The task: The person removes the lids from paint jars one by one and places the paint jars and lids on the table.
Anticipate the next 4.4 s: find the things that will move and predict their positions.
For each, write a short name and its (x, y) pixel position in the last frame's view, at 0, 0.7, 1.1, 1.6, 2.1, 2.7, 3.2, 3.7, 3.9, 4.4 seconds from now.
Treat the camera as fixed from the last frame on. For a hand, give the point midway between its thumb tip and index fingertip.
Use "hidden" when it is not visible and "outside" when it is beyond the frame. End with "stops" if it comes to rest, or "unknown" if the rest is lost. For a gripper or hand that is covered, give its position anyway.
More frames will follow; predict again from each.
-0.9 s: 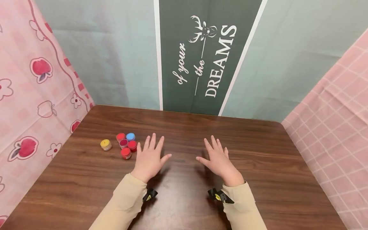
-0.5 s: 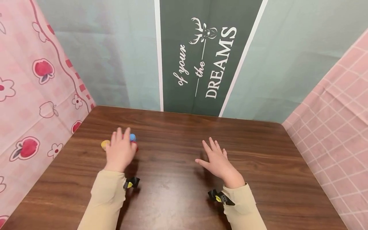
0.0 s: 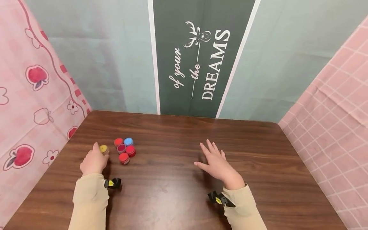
yellow paint jar: (105, 151) (106, 152) (119, 137) (177, 158) (184, 162) (184, 161) (184, 162) (186, 165) (185, 163) (185, 162)
yellow jar lid: (103, 148) (104, 149) (118, 132) (178, 153) (185, 159) (184, 158) (185, 159) (187, 162) (187, 160) (186, 159)
left hand: (103, 151) (103, 152) (120, 137) (181, 159) (187, 166) (187, 165) (190, 166) (192, 169) (190, 166) (189, 166)

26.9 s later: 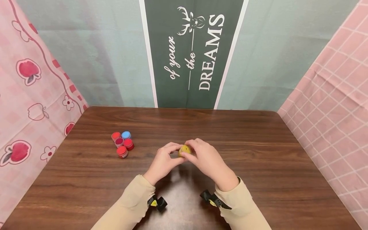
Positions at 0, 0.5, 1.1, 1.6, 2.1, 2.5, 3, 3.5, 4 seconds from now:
yellow paint jar: (183, 153) (185, 151) (183, 154) (174, 145) stops
yellow jar lid: (185, 149) (186, 148) (195, 149) (230, 146) (231, 148) stops
red-lidded paint jar: (122, 152) (122, 152) (122, 152) (122, 152) (122, 152) (122, 152) (122, 152) (129, 155) (182, 154)
left hand: (190, 155) (190, 154) (189, 158) (179, 147) (177, 145) (173, 143) (125, 148) (131, 158) (186, 159)
right hand: (186, 153) (185, 153) (197, 151) (233, 148) (235, 148) (236, 149) (231, 146) (212, 147) (188, 153)

